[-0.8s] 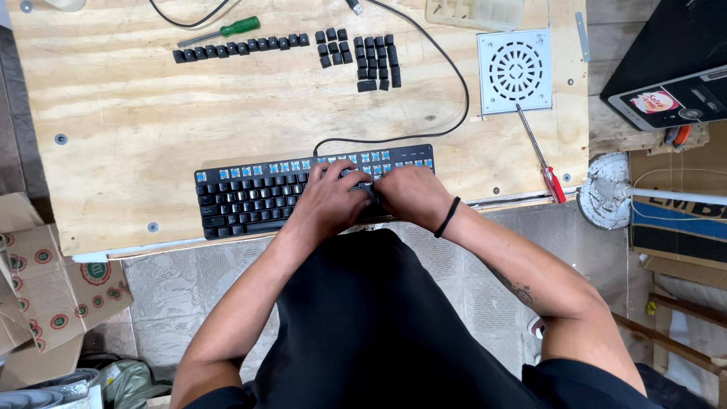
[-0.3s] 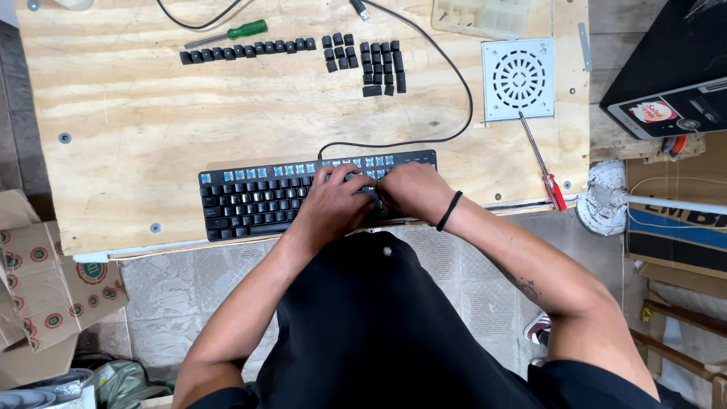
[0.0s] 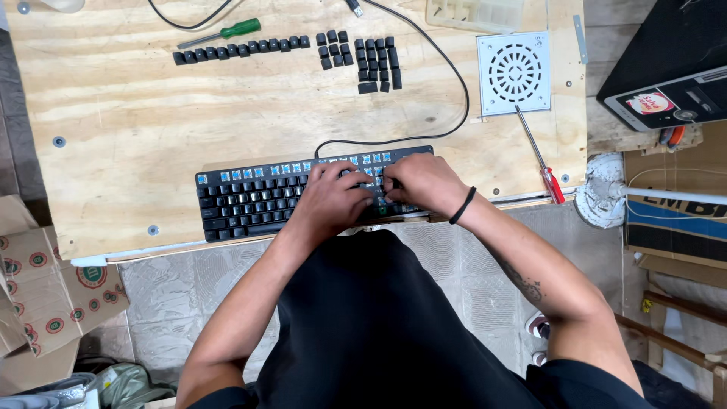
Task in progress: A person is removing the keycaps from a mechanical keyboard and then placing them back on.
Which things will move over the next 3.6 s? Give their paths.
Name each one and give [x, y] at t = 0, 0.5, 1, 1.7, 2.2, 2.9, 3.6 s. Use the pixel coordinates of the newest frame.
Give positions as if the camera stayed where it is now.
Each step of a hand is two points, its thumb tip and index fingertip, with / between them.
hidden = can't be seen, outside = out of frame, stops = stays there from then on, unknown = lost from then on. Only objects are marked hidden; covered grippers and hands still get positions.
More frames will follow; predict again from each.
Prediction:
small black keycap: hidden hidden [372, 148] [348, 135] [346, 87] [336, 77] [336, 78]
left hand: [372, 197]/[367, 196] [390, 168]/[389, 157] [372, 154]/[371, 142] [348, 142]/[343, 118] [320, 140]/[304, 105] [274, 180]/[258, 160] [277, 250]/[276, 247]
right hand: [390, 196]/[393, 189] [399, 136]/[374, 123] [378, 155]/[376, 107] [356, 145]/[353, 136] [353, 97]/[348, 93] [344, 79]/[346, 85] [464, 154]/[457, 150]

